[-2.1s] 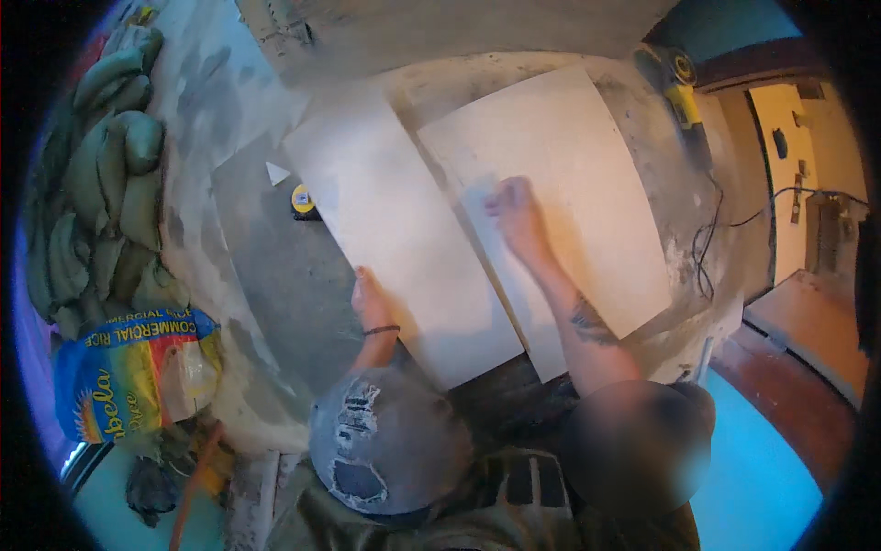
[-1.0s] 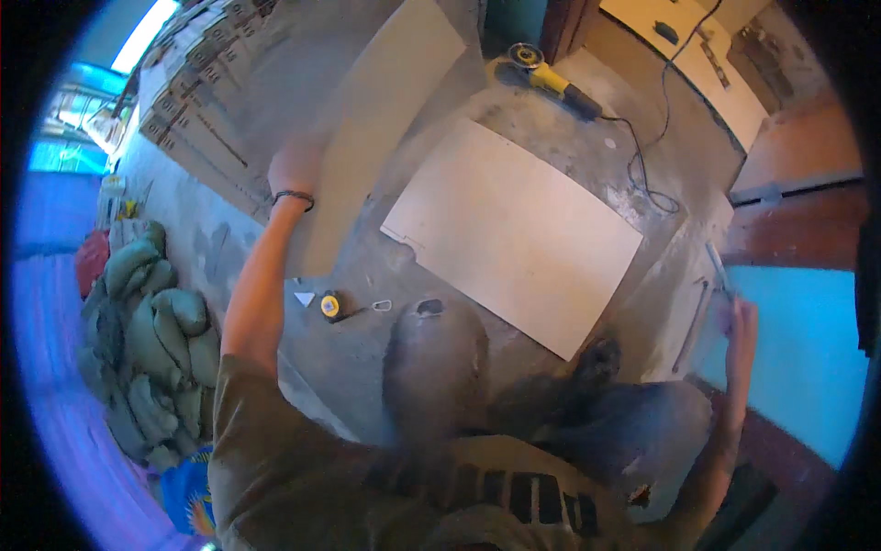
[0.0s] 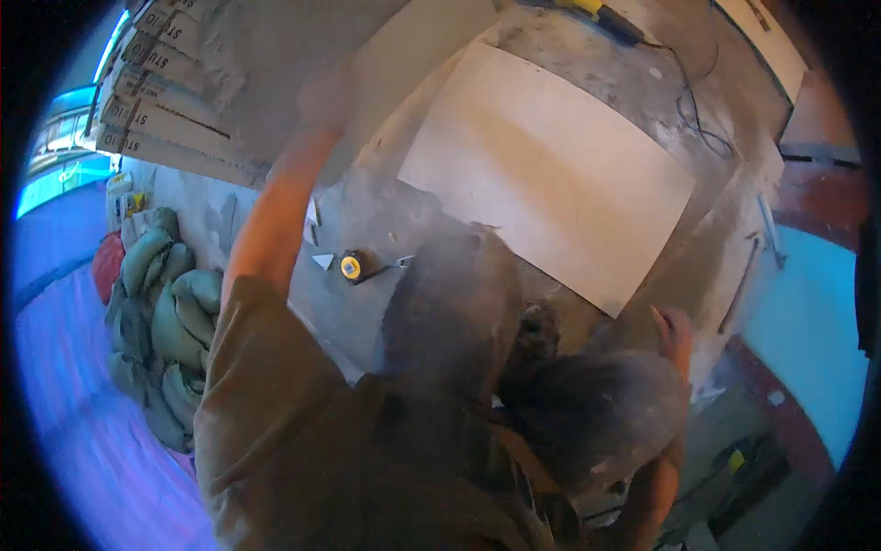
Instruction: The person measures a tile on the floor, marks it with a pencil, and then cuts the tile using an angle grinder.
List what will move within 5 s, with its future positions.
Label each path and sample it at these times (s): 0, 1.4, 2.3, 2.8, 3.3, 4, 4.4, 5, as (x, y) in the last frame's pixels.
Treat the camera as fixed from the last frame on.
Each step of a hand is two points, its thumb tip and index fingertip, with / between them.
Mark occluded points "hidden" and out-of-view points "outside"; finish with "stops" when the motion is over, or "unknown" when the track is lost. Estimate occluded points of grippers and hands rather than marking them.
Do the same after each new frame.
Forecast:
narrow rectangular white tile: (399, 62) (377, 68) stops
large notched white tile: (551, 172) (551, 172) (551, 168) (545, 183) (733, 221) (626, 170) (586, 188) (577, 183)
left hand: (356, 74)/(342, 61) (432, 216)/(435, 196) (550, 261)/(545, 259) (535, 245)/(549, 251) (646, 210)/(683, 214) (649, 59)/(610, 33) (598, 102)/(560, 94) (589, 108)/(569, 85)
right hand: (659, 319)/(661, 316) (635, 169)/(642, 148) (616, 110)/(634, 112) (602, 217)/(645, 220) (769, 491)/(776, 493) (574, 277)/(547, 268) (549, 275)/(529, 268) (544, 263)/(519, 271)

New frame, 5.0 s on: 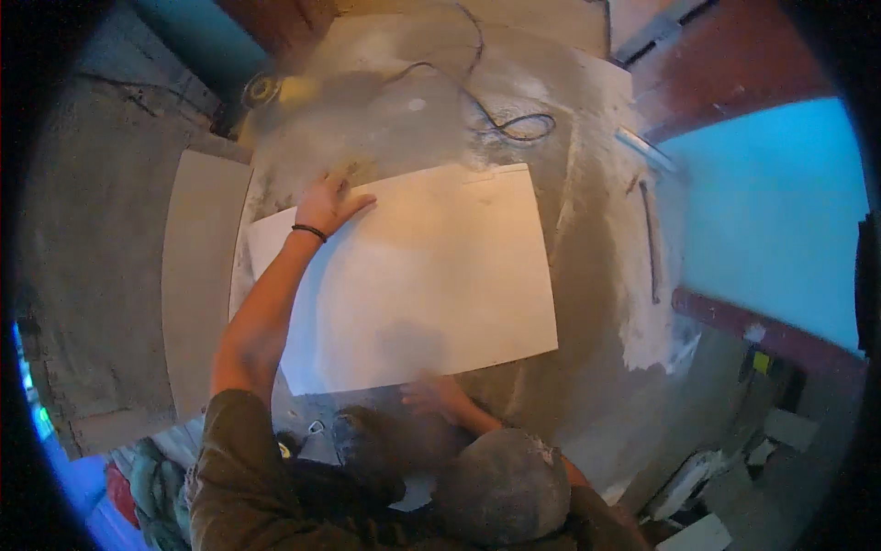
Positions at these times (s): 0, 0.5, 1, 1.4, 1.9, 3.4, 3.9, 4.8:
yellow and black angle grinder: (299, 91) (299, 91) (281, 155) (302, 263) (503, 311) (490, 356) (483, 277) (495, 233)
left hand: (370, 202)/(343, 189) (401, 289)/(365, 226) (398, 284)/(368, 230) (320, 285)/(340, 253) (443, 357)/(445, 348) (478, 388)/(504, 362) (521, 295)/(496, 271) (396, 207)/(389, 193)
right hand: (422, 370)/(409, 384) (346, 104)/(335, 77) (297, 200)/(309, 181) (332, 406)/(321, 344) (471, 363)/(470, 333) (537, 311)/(482, 312) (464, 367)/(505, 299) (475, 287)/(497, 251)

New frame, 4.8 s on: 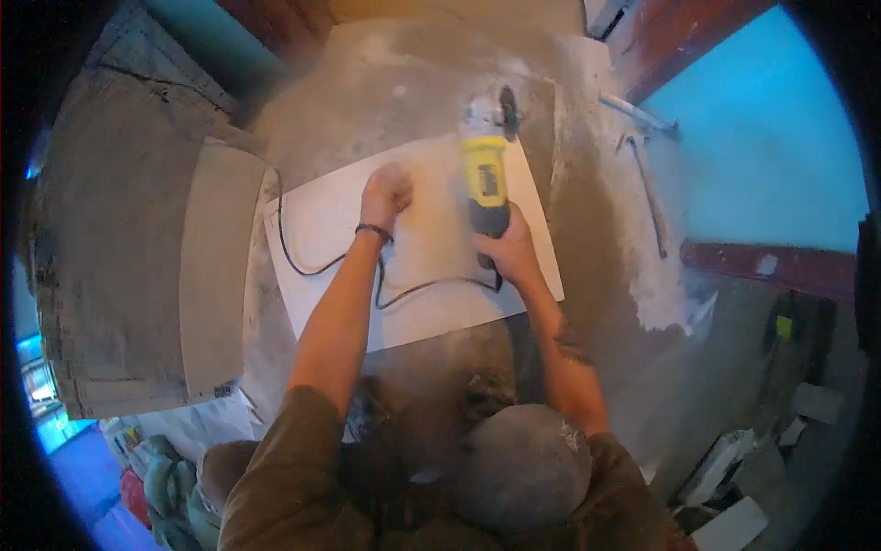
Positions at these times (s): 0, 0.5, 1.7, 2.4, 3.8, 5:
yellow and black angle grinder: (486, 179) (440, 159) stops
left hand: (398, 175)/(392, 166) (382, 148)/(378, 145) (275, 215)/(277, 211) stops
right hand: (473, 234)/(492, 201) (440, 213)/(462, 187) (448, 210)/(461, 195) (445, 213)/(461, 196) (447, 217)/(460, 191) (449, 218)/(451, 209)

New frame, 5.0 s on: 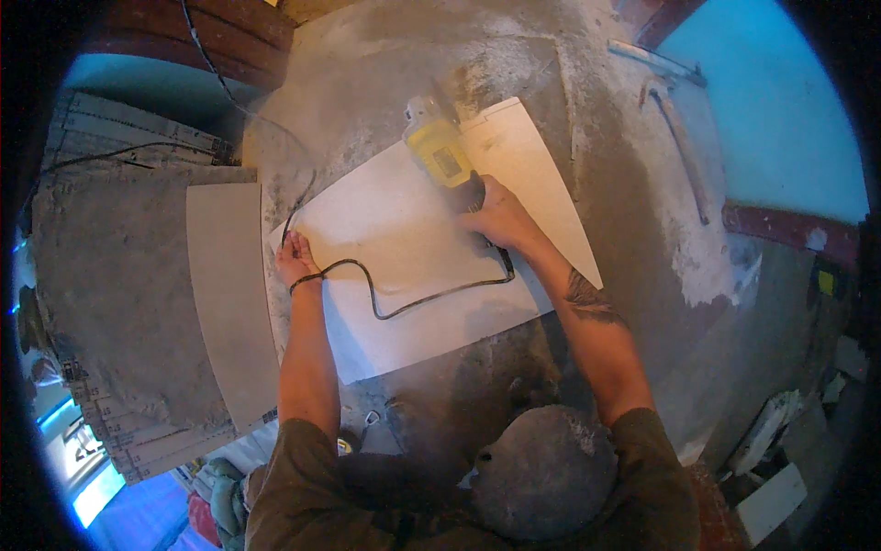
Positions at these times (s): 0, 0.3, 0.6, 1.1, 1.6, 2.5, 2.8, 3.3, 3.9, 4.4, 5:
yellow and black angle grinder: (445, 158) (447, 163) (447, 163) (448, 165) (448, 165) (449, 167) (449, 168) (446, 165) (447, 166) (467, 154) (470, 153)
right hand: (462, 219)/(462, 208) (466, 234)/(473, 188) (466, 235)/(469, 190) (465, 227)/(482, 201) (465, 229)/(480, 203) (466, 228)/(478, 207) (465, 229)/(478, 200) (462, 227)/(478, 201) (463, 229)/(478, 204) (482, 224)/(498, 188) (484, 216)/(501, 187)

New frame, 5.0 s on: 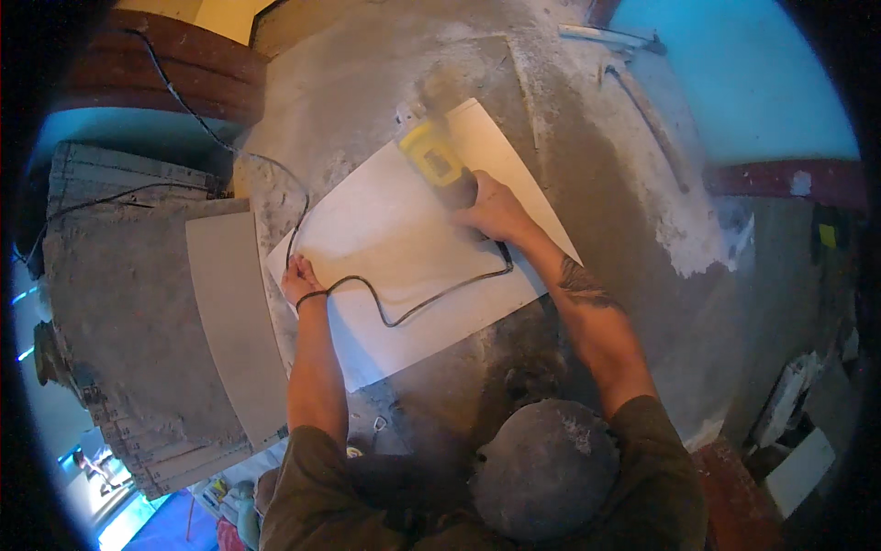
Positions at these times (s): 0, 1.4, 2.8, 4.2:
yellow and black angle grinder: (436, 158) (439, 161) (437, 158) (484, 28)
left hand: (295, 260)/(296, 257) (289, 259)/(291, 256) (296, 259)/(295, 254) (119, 135)/(96, 119)
right hand: (456, 217)/(472, 187) (459, 218)/(474, 188) (459, 220)/(469, 187) (250, 414)/(421, 253)

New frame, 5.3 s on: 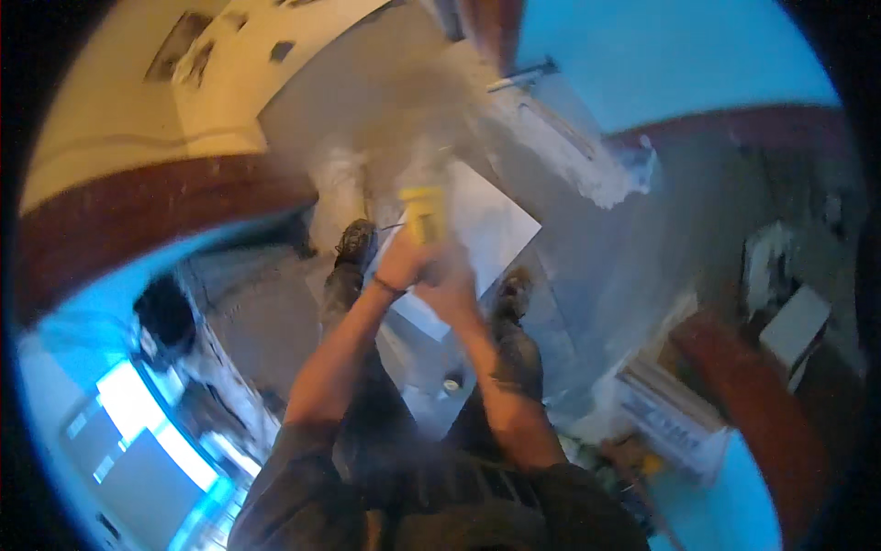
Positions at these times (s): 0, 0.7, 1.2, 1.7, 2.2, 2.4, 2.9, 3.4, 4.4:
large notched white tile: (461, 241) (450, 243) (445, 241) (423, 222) (440, 236) (443, 230) (460, 255) (457, 262) (457, 262)
yellow and black angle grinder: (427, 220) (560, 173) (579, 204) (591, 214) (567, 210) (531, 208) (497, 212) (368, 224) (460, 231)
left hand: (450, 244)/(448, 229) (441, 266)/(434, 263) (542, 230)/(548, 218) (513, 180)/(511, 174) (403, 251)/(385, 252) (386, 284)/(361, 282) (417, 320)/(402, 314) (383, 276)/(375, 263) (389, 213)/(387, 204)
right hand: (418, 279)/(445, 243) (539, 227)/(553, 196) (557, 248)/(573, 218) (564, 261)/(581, 231) (552, 254)/(560, 225) (527, 255)/(531, 224) (503, 254)/(500, 231) (392, 254)/(383, 233) (450, 267)/(460, 249)

